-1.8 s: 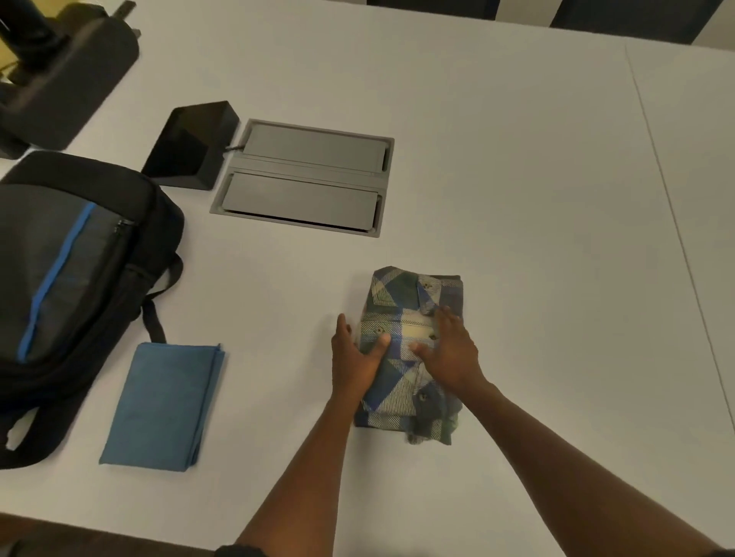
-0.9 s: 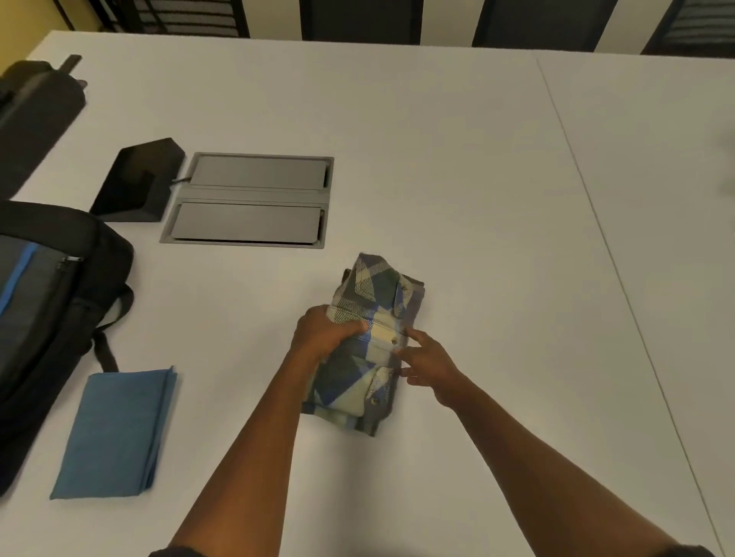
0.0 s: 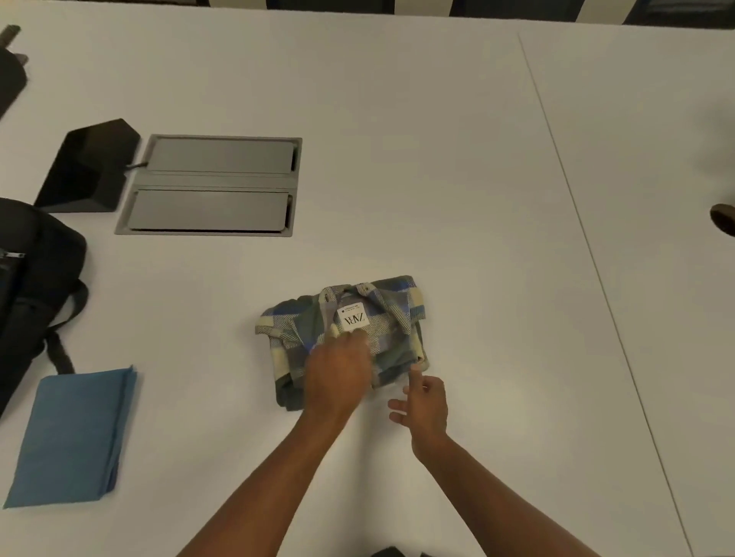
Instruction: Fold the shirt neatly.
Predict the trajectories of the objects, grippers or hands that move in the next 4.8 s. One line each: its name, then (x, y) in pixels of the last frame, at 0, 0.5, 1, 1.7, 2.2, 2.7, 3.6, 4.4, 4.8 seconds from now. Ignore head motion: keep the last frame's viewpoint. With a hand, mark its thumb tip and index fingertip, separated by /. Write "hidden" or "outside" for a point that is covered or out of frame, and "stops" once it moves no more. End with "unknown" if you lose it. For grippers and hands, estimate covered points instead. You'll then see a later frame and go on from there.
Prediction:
plaid shirt: (345, 339) (355, 346) (367, 335) (378, 324) (375, 313) (381, 307) stops
left hand: (357, 337)/(353, 326) (332, 333)/(298, 339) (400, 374)/(396, 382) (318, 329)/(303, 324) (302, 310)/(297, 306) (324, 289)/(310, 278) (336, 271)/(334, 267) (362, 314)/(364, 305) (368, 314)/(365, 309)
right hand: (409, 367)/(404, 382) (389, 333)/(391, 331) (460, 330)/(460, 326) (448, 332)/(454, 332) (452, 308)/(458, 310) (452, 290)/(457, 285) (436, 280)/(425, 269) (389, 317)/(394, 309) (379, 310)/(393, 297)

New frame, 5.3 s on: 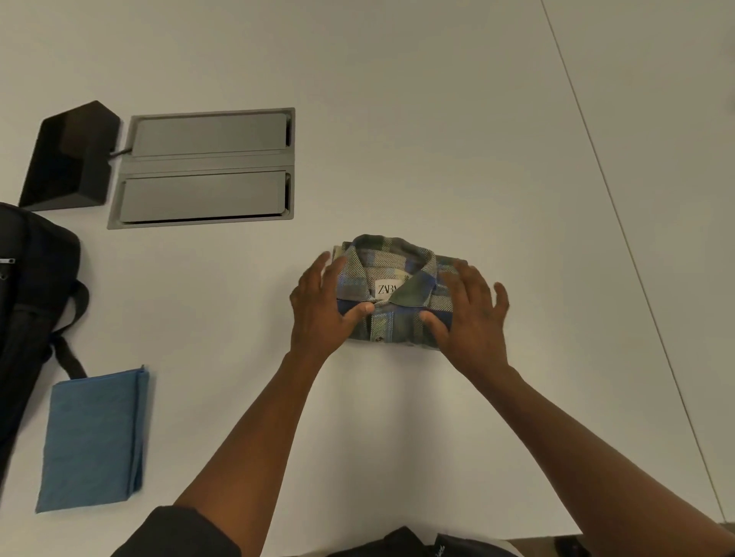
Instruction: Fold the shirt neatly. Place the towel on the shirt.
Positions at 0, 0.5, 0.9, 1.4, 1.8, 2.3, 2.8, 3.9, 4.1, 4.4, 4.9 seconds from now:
plaid shirt: (396, 293) (389, 293) (329, 297) (218, 294) (171, 294) (186, 327) stops
blue folded towel: (93, 440) (93, 440) (93, 440) (93, 440) (93, 440) (92, 440) (91, 438) (130, 391) (65, 403) (44, 350) (118, 290)
left hand: (371, 302)/(341, 260) (351, 309)/(325, 274) (278, 316)/(245, 288) (168, 339)/(123, 298) (119, 357)/(72, 315) (84, 425)/(44, 426) (81, 419)/(73, 414) (55, 437)/(57, 404) (22, 426)/(98, 408) (10, 395)/(50, 374) (62, 304)/(71, 288)
right hand: (424, 309)/(446, 274) (425, 306)/(450, 279) (355, 309)/(382, 279) (242, 304)/(274, 272) (210, 302)/(249, 267) (229, 381)/(244, 369) (175, 410)/(189, 368) (113, 356)/(142, 329) (56, 360)/(99, 324) (38, 316)/(81, 287) (155, 288)/(181, 261)

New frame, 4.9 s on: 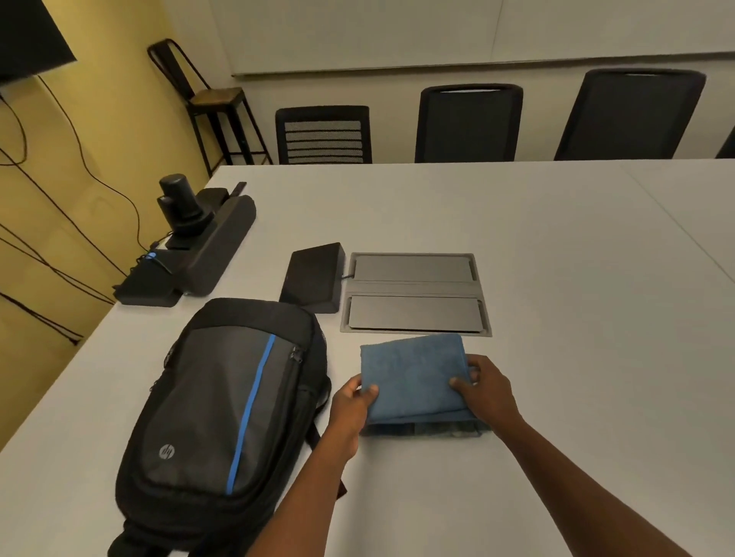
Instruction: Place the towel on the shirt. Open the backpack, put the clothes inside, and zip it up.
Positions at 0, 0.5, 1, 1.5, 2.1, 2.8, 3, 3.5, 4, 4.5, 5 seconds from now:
blue folded towel: (416, 379) (419, 373) (424, 376) (441, 372) stops
black backpack with blue stripe: (224, 419) (224, 419) (224, 419) (224, 419) (224, 419) (239, 396) (247, 399) (275, 403) (297, 399) (292, 400) (300, 399)
left hand: (376, 385)/(371, 374) (385, 386)/(372, 374) (399, 403)/(391, 384) (416, 410)/(378, 377) (302, 480)/(256, 450) (160, 487)/(123, 463) (154, 477)/(118, 456) (188, 507)/(179, 488) (233, 523)/(239, 503) (187, 461)/(188, 445) (190, 448)/(186, 458)
right hand: (453, 379)/(465, 360) (454, 386)/(469, 358) (446, 405)/(460, 382) (459, 410)/(469, 375) (360, 434)/(367, 396) (203, 494)/(218, 455) (206, 502)/(218, 465) (278, 476)/(284, 453) (319, 471)/(326, 432) (258, 480)/(251, 439) (249, 484)/(247, 448)

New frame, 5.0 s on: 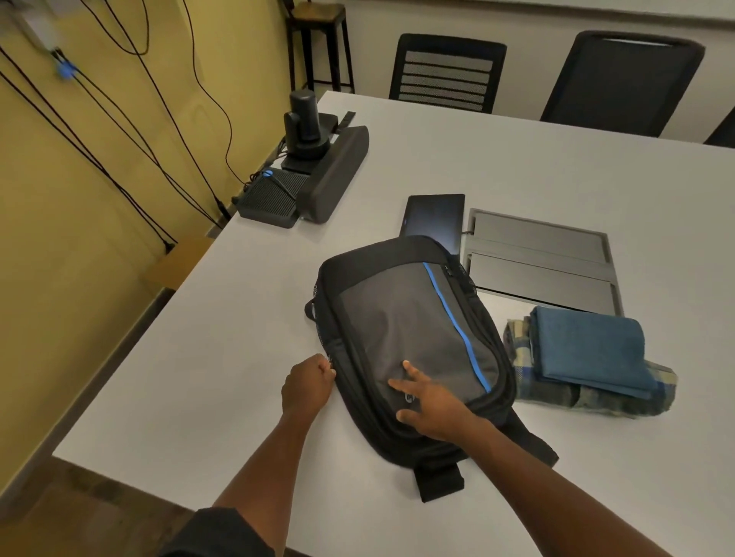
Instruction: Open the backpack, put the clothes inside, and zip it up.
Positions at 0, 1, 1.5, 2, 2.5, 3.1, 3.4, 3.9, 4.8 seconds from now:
black backpack with blue stripe: (413, 345) (417, 345) (417, 345) (417, 345) (414, 347) (414, 348) (409, 346) (412, 348) (395, 349)
left hand: (331, 367)/(326, 375) (374, 432)/(370, 437) (373, 438)/(373, 443) (371, 439)/(373, 443) (370, 415)/(369, 423) (369, 412)/(367, 421) (350, 407)/(349, 414) (423, 440)/(424, 425) (425, 444)/(429, 426)
right hand: (397, 412)/(390, 379) (401, 414)/(395, 401) (384, 444)/(383, 448) (380, 434)/(378, 451) (377, 437)/(376, 449) (403, 448)/(406, 455) (444, 452)/(450, 464) (445, 445)/(451, 458) (472, 434)/(478, 447)

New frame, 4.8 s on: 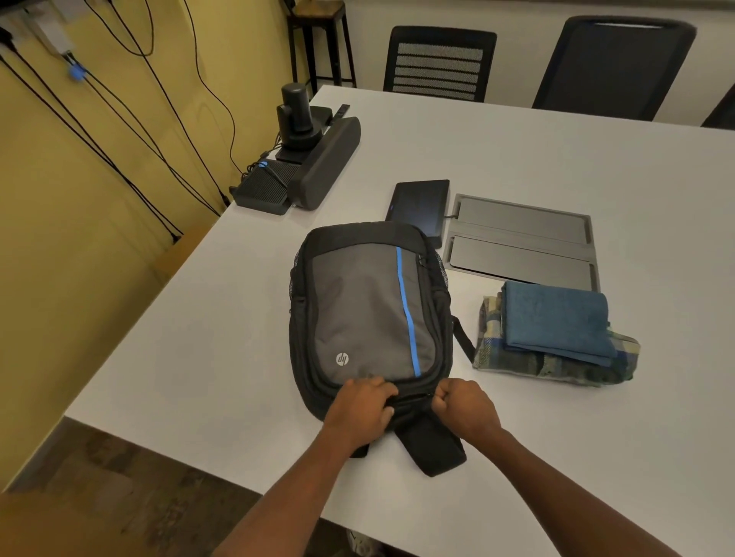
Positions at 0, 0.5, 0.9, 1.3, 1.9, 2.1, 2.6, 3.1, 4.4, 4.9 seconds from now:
plaid shirt: (555, 365) (555, 365) (555, 365) (555, 365) (555, 365) (555, 365) (555, 365) (554, 363) (559, 419) (547, 432)
blue folded towel: (557, 323) (557, 323) (557, 323) (557, 323) (557, 323) (557, 323) (557, 323) (558, 336) (567, 373) (562, 387)
left hand: (391, 402)/(397, 387) (408, 377)/(412, 379) (403, 366)/(401, 376) (401, 357)/(394, 371) (399, 368)/(394, 382) (402, 365)/(399, 381) (513, 347)/(509, 373) (551, 337)/(514, 342) (560, 363)/(514, 339) (450, 385)/(452, 370)
right hand: (436, 395)/(440, 405) (456, 374)/(462, 386) (468, 342)/(470, 349) (462, 312)/(467, 317) (478, 300)/(473, 297) (506, 302)/(497, 305) (542, 302)/(548, 269) (556, 320)/(565, 318) (577, 378)/(574, 374) (580, 395)/(581, 384)

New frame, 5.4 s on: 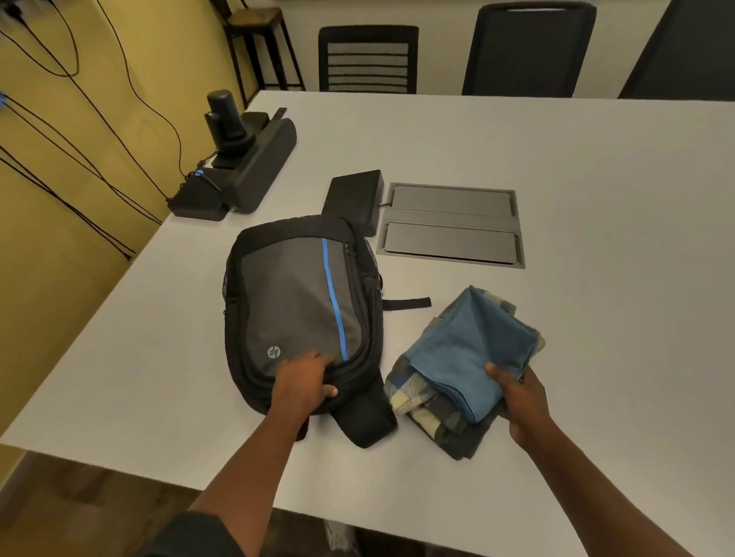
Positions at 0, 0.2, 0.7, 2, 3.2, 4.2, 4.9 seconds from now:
plaid shirt: (448, 400) (436, 397) (388, 394) (356, 406) (285, 330) (298, 333) (296, 309)
blue folded towel: (473, 351) (466, 352) (429, 355) (379, 363) (302, 303) (315, 305) (305, 289)
black backpack with blue stripe: (302, 312) (301, 314) (298, 311) (292, 311) (305, 313) (295, 316) (288, 320)
left hand: (338, 381)/(331, 360) (332, 374)/(321, 373) (316, 386)/(317, 376) (280, 200)/(284, 209) (293, 206)/(295, 212) (292, 218)/(295, 223) (280, 231)/(282, 237)
right hand: (488, 364)/(499, 353) (481, 367)/(491, 355) (439, 378)/(455, 356) (388, 370)/(408, 356) (295, 344)/(317, 306) (309, 366)/(295, 307) (302, 318)/(289, 282)

